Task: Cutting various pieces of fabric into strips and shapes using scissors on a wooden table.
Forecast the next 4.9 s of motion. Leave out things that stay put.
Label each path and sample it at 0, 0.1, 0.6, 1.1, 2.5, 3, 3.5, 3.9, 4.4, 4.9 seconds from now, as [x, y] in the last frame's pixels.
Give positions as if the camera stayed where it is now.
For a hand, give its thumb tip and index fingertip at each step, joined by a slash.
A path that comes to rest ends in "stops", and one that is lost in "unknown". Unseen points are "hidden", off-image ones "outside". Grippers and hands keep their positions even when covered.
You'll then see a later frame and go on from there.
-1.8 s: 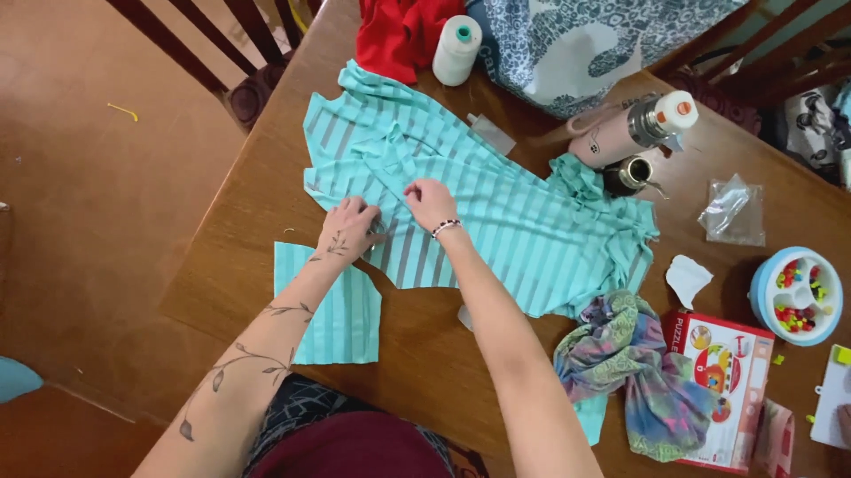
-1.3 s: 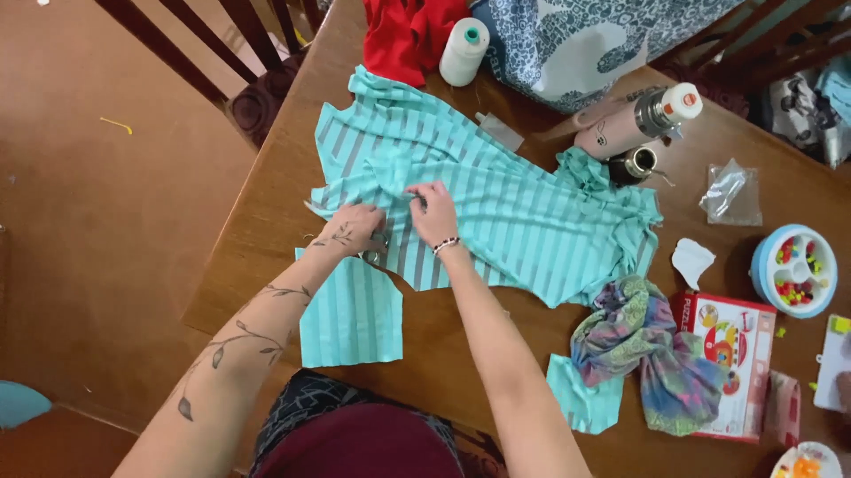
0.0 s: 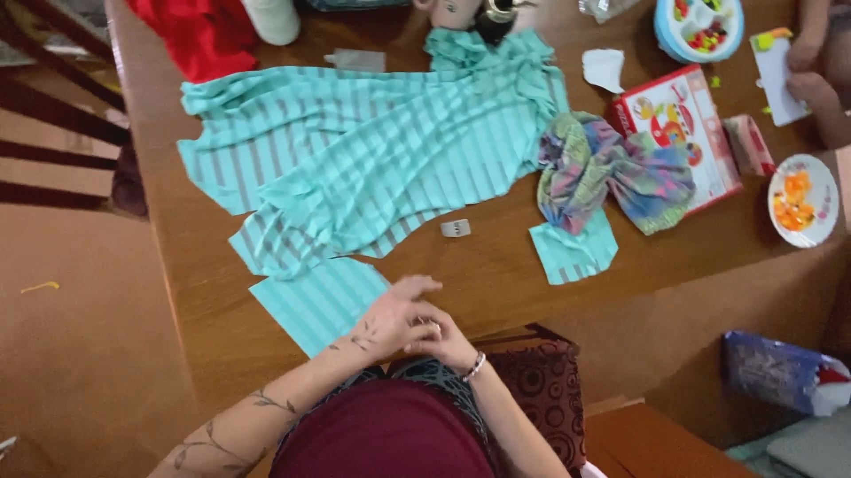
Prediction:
metal scissors: [418, 323] [416, 312] [509, 241] [515, 233] stops
long turquoise striped fabric strip: [574, 248] [574, 248] [574, 248] [574, 248] [384, 294] [380, 296] [363, 308] [367, 315] [367, 319] [382, 306]
large turquoise striped garment: [372, 153] [372, 153] [379, 149] [385, 139] stops
rectangular turquoise fabric piece: [320, 304] [320, 304] [337, 297] [323, 238] stops
left hand: [436, 327]/[442, 320] [458, 345]/[464, 323] [400, 238]/[379, 203] [392, 224]/[357, 204] [362, 321]/[355, 307] [335, 309]/[338, 305] [271, 312]/[274, 307] [299, 319]/[296, 317] [203, 321]/[207, 321] [132, 314]/[145, 322]
right hand: [400, 350]/[402, 310] [419, 347]/[422, 335] [490, 267]/[503, 255] [612, 242]/[633, 240] [377, 309]/[391, 301] [426, 284]/[429, 279] [477, 284]/[485, 275] [324, 304]/[341, 268] [525, 291]/[519, 291] [616, 289]/[619, 292]

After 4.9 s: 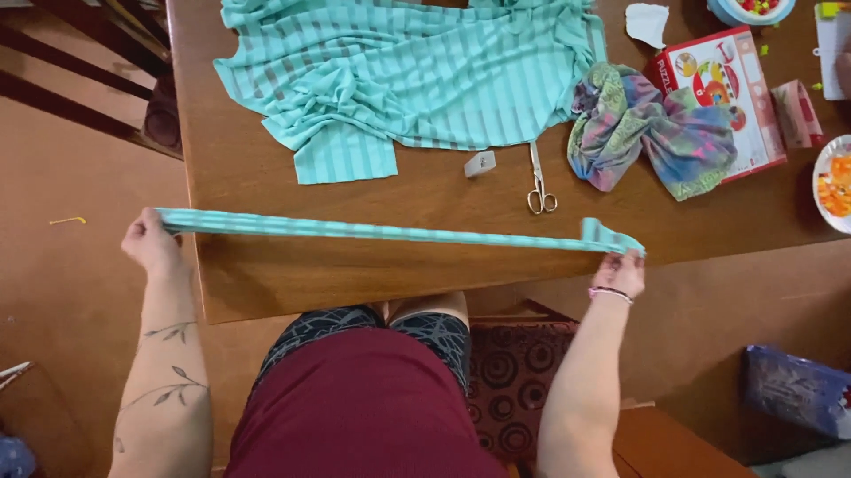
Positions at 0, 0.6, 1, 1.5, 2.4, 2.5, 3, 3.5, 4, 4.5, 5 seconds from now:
long turquoise striped fabric strip: [392, 232] [390, 227] [403, 219] [408, 222] [401, 223] [402, 224] [402, 223] [386, 230] [387, 231] [409, 233] [408, 232]
left hand: [146, 209]/[158, 219] [154, 210]/[162, 217] [234, 213]/[220, 202] [260, 236]/[254, 221] [244, 227]/[240, 235] [261, 222]/[254, 225] [252, 215]/[250, 214] [212, 217]/[209, 219] [215, 218]/[210, 223] [223, 225]/[221, 226] [216, 222]/[214, 221]
right hand: [635, 247]/[639, 251] [625, 229]/[631, 233] [580, 238]/[603, 229] [521, 226]/[526, 225] [532, 219]/[542, 219] [526, 216]/[534, 215] [535, 207]/[538, 212] [534, 232]/[540, 220] [553, 259]/[554, 249] [639, 239]/[623, 224] [596, 217]/[615, 232]

